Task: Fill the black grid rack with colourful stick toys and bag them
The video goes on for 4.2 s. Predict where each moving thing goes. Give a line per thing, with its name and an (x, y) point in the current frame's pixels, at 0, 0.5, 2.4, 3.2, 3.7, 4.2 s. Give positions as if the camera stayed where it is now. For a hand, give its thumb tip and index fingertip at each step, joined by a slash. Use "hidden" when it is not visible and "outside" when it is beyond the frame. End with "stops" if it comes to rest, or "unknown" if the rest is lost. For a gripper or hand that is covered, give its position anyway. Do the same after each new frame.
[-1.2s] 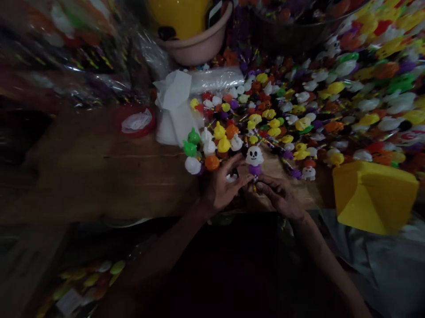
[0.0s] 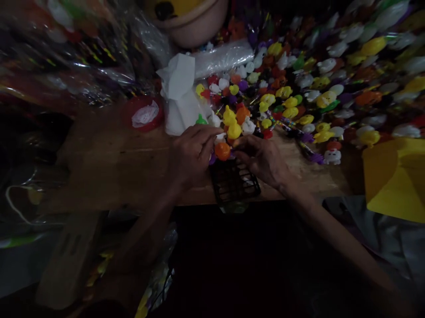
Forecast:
white ghost stick toy with purple collar: (227, 154) (208, 155) hidden hidden (210, 157) hidden
yellow bear stick toy with black collar: hidden hidden hidden (331, 118) (286, 151) hidden
left hand: (214, 135)/(223, 131) (206, 130)/(217, 124) (259, 145)/(277, 146) (301, 160)/(293, 153) (264, 182)/(265, 185) (235, 187)/(246, 187)

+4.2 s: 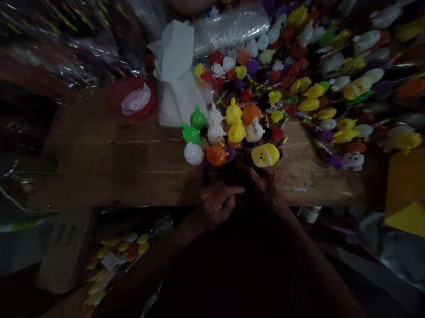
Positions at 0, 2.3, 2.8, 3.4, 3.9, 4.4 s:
yellow bear stick toy with black collar: hidden (244, 154) (235, 149) (226, 147) stops
left hand: (234, 193)/(247, 193) (221, 178)/(228, 176) (228, 183)/(237, 180) (238, 172)/(249, 170) (230, 168)/(242, 164) (247, 168)/(260, 164)

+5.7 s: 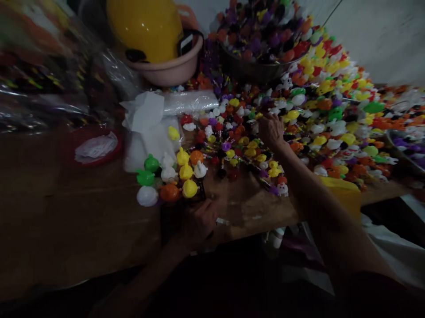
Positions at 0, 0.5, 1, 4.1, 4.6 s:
orange pumpkin stick toy with black collar: hidden hidden (259, 164) (255, 185) (257, 189)
right hand: (258, 123)/(254, 126) (256, 122)/(254, 125) (252, 184)/(251, 190) (241, 198)/(239, 201) (243, 200)/(245, 204)

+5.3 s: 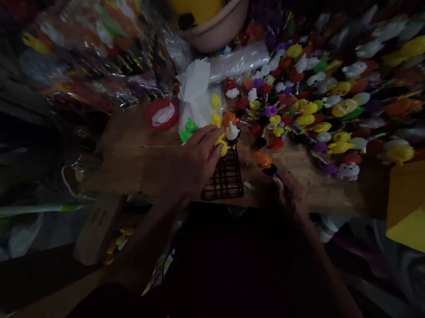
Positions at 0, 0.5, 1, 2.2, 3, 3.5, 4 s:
orange pumpkin stick toy with black collar: (264, 161) (234, 150) hidden hidden hidden hidden hidden
left hand: (222, 145)/(228, 132) (214, 152)/(218, 150) (204, 142)/(210, 139) (241, 161)/(245, 159) (221, 178)/(230, 165) (221, 180)/(231, 174) (227, 184)/(238, 179)
right hand: (273, 177)/(267, 177) (241, 147)/(246, 154) (226, 145)/(227, 144) (238, 146)/(234, 146) (227, 144)/(223, 142) (232, 146)/(231, 147) unknown

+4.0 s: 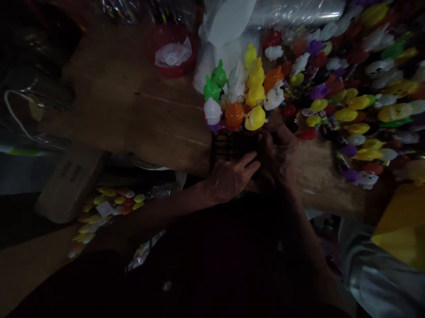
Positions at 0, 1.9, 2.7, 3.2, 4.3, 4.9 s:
yellow animal stick toy with orange collar: hidden (299, 133) (274, 126) (275, 119) stops
yellow bear stick toy with white collar: hidden hidden hidden hidden (372, 123) (349, 151)
left hand: (245, 169)/(256, 165) (240, 162)/(251, 154) (240, 160)/(248, 157) (244, 162)/(252, 156) (298, 175)/(304, 175) (330, 109)/(345, 101)

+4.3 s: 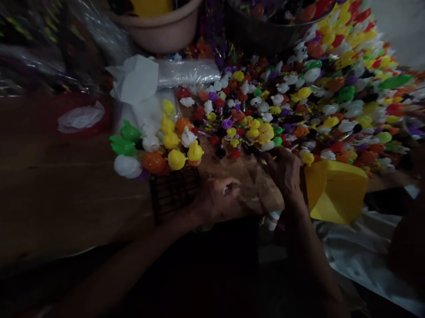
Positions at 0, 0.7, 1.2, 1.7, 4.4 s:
yellow bear stick toy with white collar: (266, 133) (263, 155) (240, 166) (182, 174) (175, 180)
left hand: (237, 188)/(241, 186) (238, 130)/(246, 123) (166, 208)/(168, 195) (162, 216)/(166, 207) unknown
right hand: (264, 150)/(266, 154) (257, 176)/(253, 177) (221, 188)/(221, 187) (153, 191)/(163, 191) (209, 188)/(211, 191)

